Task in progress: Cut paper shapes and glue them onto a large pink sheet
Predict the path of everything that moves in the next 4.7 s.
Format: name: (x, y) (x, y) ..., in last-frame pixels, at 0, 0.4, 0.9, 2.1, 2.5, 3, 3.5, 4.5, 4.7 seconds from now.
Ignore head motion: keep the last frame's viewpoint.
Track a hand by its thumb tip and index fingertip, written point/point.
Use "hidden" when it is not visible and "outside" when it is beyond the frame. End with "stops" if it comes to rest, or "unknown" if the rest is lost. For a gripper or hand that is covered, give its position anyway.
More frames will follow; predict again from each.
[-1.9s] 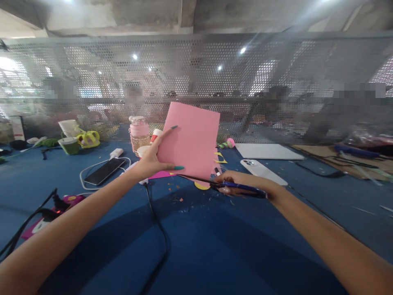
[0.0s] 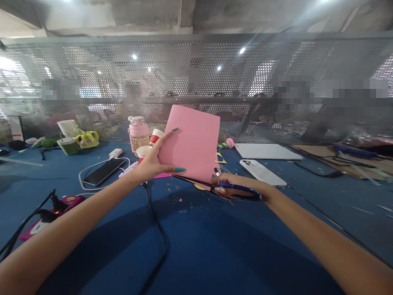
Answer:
pink paper sheet: (190, 143) (190, 143) (191, 146) (188, 148) (188, 148) (167, 139) (205, 190) (194, 171) (194, 172)
blue-handled scissors: (220, 188) (220, 188) (218, 189) (218, 190) (218, 192) (206, 180) hidden hidden hidden
thin pink paper offcut: hidden (203, 187) (195, 187) (182, 200) stops
left hand: (183, 169)/(176, 129) (183, 169)/(177, 130) (185, 171)/(180, 133) (183, 170)/(180, 134) (184, 170)/(180, 136) (171, 157)/(163, 140) (178, 184)/(196, 183) (181, 169)/(181, 164) (183, 169)/(182, 165)
right hand: (211, 192)/(222, 197) (209, 195)/(221, 195) (207, 195)/(217, 197) (208, 193)/(220, 196) (212, 203)/(222, 199) (206, 187)/(216, 187) (207, 165)/(208, 171) (208, 168)/(206, 162) (207, 168)/(204, 163)

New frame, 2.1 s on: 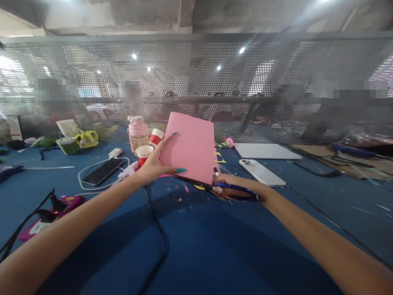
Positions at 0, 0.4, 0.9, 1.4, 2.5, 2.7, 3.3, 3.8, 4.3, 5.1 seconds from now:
pink paper sheet: (188, 147) (188, 147) (166, 138) (204, 190) (193, 171) (194, 171) (188, 172) (184, 168) (181, 182) (176, 203)
blue-handled scissors: (217, 189) (218, 192) (206, 180) hidden hidden hidden (224, 179) (224, 179) (207, 177) (221, 162)
left hand: (183, 170)/(179, 134) (184, 170)/(179, 136) (170, 157)/(162, 140) (177, 184)/(196, 182) (181, 169)/(180, 164) (182, 169)/(181, 165) (179, 167)/(176, 168) (174, 162)/(170, 166) unknown
right hand: (208, 192)/(219, 195) (211, 203)/(221, 199) (205, 186)/(216, 186) (206, 165)/(207, 170) (207, 168)/(205, 161) (206, 168)/(204, 162) unknown

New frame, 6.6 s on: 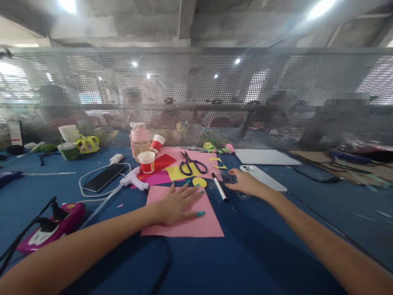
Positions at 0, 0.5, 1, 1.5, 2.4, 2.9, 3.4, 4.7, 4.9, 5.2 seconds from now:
white marker pen: (219, 187) (219, 187) (219, 187) (219, 186) (218, 197) (248, 173) (214, 183) (236, 173) (232, 174) (236, 175)
clear plastic stencil ruler: (236, 185) (226, 165) (205, 209) (203, 218) (205, 220) (205, 220) (201, 217) (206, 213) stops
small black marker cap: hidden hidden hidden hidden hidden hidden (187, 196) (194, 199) stops
left hand: (202, 214)/(204, 191) (198, 208)/(197, 189) (195, 197)/(194, 178) (199, 206)/(199, 184) (196, 202)/(188, 207) (194, 200)/(188, 207) (204, 207)/(190, 189) (211, 223)/(198, 189) stops
right hand: (227, 184)/(226, 174) (233, 177)/(228, 178) (213, 178)/(217, 177) (215, 182)/(208, 179) (213, 181)/(212, 204) (253, 158)/(243, 178) (207, 189)/(200, 186) (231, 166)/(220, 171) (233, 163)/(222, 170) (228, 164)/(227, 174)

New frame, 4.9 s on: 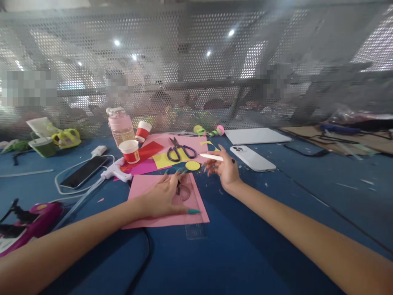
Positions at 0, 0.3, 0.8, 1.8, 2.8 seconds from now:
right hand: (219, 146)/(208, 154) (214, 148)/(213, 158) (210, 150)/(212, 162) stops

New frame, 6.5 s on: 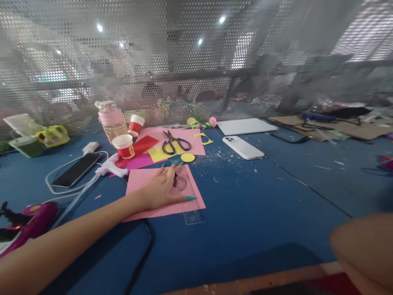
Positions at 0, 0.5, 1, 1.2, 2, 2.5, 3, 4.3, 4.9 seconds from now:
white marker pen: hidden hidden (332, 122) (232, 152) (212, 162) (201, 168) (198, 176) (199, 176) (227, 154)
left hand: (193, 199)/(181, 166) (193, 200)/(182, 166) (192, 200)/(181, 166) (191, 200)/(179, 167) (195, 203)/(183, 169) (196, 204)/(182, 174) (190, 201)/(181, 169) (192, 200)/(180, 175) (196, 201)/(184, 171)

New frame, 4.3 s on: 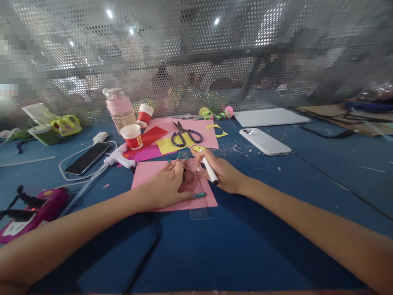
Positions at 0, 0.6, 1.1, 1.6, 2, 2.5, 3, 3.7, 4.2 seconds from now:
white marker pen: (209, 170) (244, 146) (243, 144) (239, 147) (224, 178) (185, 243) (212, 179) (227, 145) (225, 145)
left hand: (200, 195)/(188, 168) (205, 196)/(193, 164) (203, 198)/(192, 164) (206, 204)/(192, 162) (204, 202)/(193, 164) (206, 201)/(191, 161) unknown
right hand: (196, 169)/(199, 164) (235, 134)/(227, 142) (241, 128)/(229, 143) (227, 136)/(224, 145) (210, 165)/(206, 168) outside unknown

